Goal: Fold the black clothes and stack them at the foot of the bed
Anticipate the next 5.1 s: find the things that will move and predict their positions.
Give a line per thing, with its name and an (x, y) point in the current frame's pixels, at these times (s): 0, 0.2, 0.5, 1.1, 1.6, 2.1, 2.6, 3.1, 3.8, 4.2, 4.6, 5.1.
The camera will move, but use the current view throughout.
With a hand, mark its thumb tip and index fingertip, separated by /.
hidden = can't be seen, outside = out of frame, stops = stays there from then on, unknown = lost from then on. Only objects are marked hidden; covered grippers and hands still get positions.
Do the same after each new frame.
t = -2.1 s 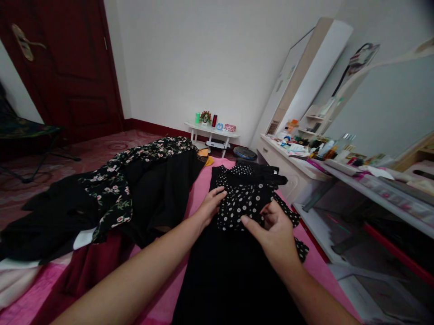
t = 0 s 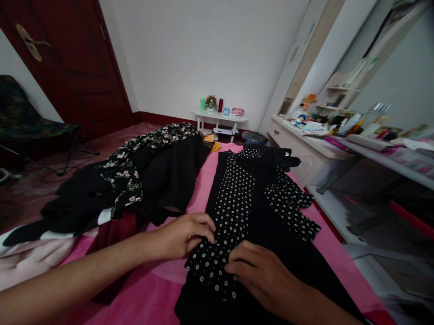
black dress with polka-dot sleeves: (252, 226) (253, 227) (254, 226) (261, 224) (261, 227) (252, 228) (251, 223) (249, 215) (240, 212) (237, 188) (234, 186) (234, 185)
left hand: (202, 238)/(217, 246) (201, 246)/(216, 253) (205, 262)/(216, 270) (248, 232)/(251, 209) (245, 227)/(250, 209) (234, 211)/(246, 201) (226, 186)/(234, 171) (237, 152)/(243, 148) (257, 197)/(259, 184) (260, 211)/(261, 198) (260, 210)/(261, 197) (257, 205)/(259, 199)
right hand: (241, 274)/(228, 275) (245, 269)/(236, 277) (266, 288)/(249, 292) (284, 219)/(284, 204) (326, 152)/(321, 152) (314, 250)/(310, 230) (311, 267)/(297, 243) (299, 251)/(278, 232) (267, 182)/(265, 182) (260, 162)/(259, 157) (253, 160)/(251, 156) (243, 168)/(243, 165)

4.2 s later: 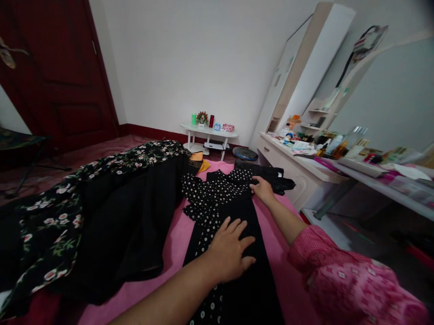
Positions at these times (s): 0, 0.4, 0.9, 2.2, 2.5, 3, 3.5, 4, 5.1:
black dress with polka-dot sleeves: (227, 221) (224, 218) (223, 217) (220, 253) (222, 265) (227, 278) (226, 292) (227, 282) (229, 275)
left hand: (257, 261)/(257, 239) (257, 260)/(256, 238) (252, 253)/(254, 241) unknown
right hand: (252, 186)/(251, 181) (244, 183)/(242, 177) (234, 194)/(234, 189) (235, 209)/(241, 199) (252, 207)/(249, 200) (253, 208)/(249, 206) (239, 267)/(244, 256) (249, 269)/(249, 254) (261, 291)/(264, 281)

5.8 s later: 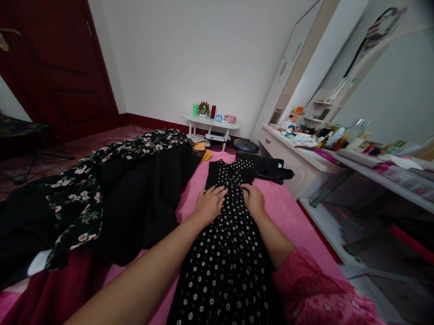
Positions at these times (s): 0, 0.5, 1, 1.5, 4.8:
black dress with polka-dot sleeves: (229, 230) (230, 246) (232, 255) (231, 255) (261, 143)
left hand: (223, 199)/(229, 190) (217, 222)/(229, 208) (231, 278)/(243, 276) outside/(243, 318) (223, 150)/(222, 136)
right hand: (246, 190)/(240, 186) (261, 234)/(245, 214) (273, 309)/(254, 292) outside unknown

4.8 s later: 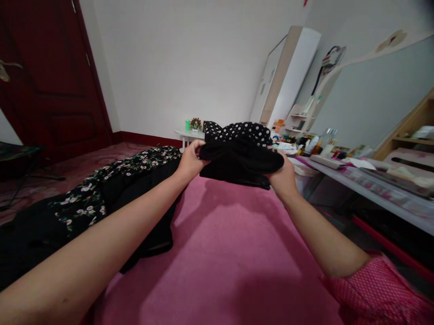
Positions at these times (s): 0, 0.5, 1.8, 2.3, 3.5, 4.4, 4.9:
black dress with polka-dot sleeves: (239, 155) (227, 210) (227, 208) (221, 202) (222, 211) (226, 209) (224, 207)
left hand: (210, 162)/(208, 151) (199, 202)/(205, 201) (210, 205)/(207, 206) (196, 199)/(193, 195) (195, 219)/(196, 210) (221, 223)/(230, 215) (219, 226)/(237, 215)

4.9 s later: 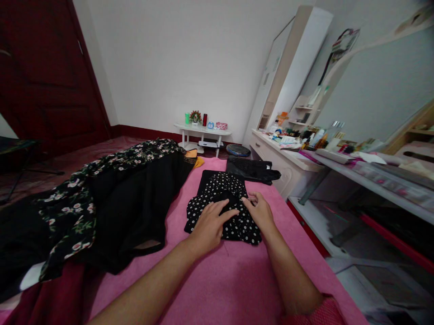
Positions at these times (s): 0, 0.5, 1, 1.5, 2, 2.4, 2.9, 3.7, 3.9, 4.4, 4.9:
black dress with polka-dot sleeves: (224, 204) (224, 203) (225, 205) (224, 205) (223, 205) (227, 208) (222, 208) (230, 203) (228, 202) (243, 207) (261, 152)
left hand: (219, 224)/(238, 213) (228, 220)/(241, 223) (238, 240)/(243, 233) (236, 239)/(243, 235) (239, 245)/(240, 242) (212, 202)/(215, 192) (201, 201)/(197, 195) (219, 223)/(228, 208) (227, 232)/(235, 217) (202, 202)/(204, 192) (205, 205)/(205, 193)
right hand: (245, 199)/(248, 194) (253, 197)/(255, 192) (258, 200)/(253, 196) (251, 200)/(249, 198) (244, 222)/(250, 226) (250, 200)/(251, 195) (241, 201)/(243, 196) (231, 196)/(240, 188) (214, 195)/(230, 186) (238, 196)/(240, 185) (261, 154)/(261, 144)

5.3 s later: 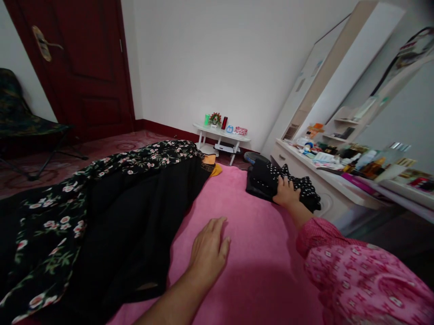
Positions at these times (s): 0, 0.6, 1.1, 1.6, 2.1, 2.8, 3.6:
black dress with floral sleeves: (102, 215) (102, 215) (102, 215) (102, 215) (102, 215) (116, 203) (105, 238)
left hand: (226, 239)/(228, 220) (224, 242)/(232, 232) (226, 245)/(233, 236) (225, 243)/(232, 237) (223, 252)/(228, 250) (135, 168)/(123, 156) (271, 219)/(268, 208)
right hand: (275, 196)/(278, 176) (266, 187)/(265, 179) (259, 179)/(264, 176) (248, 194)/(258, 184) (232, 243)/(236, 226) (237, 242)/(236, 230) (286, 247)/(263, 228)

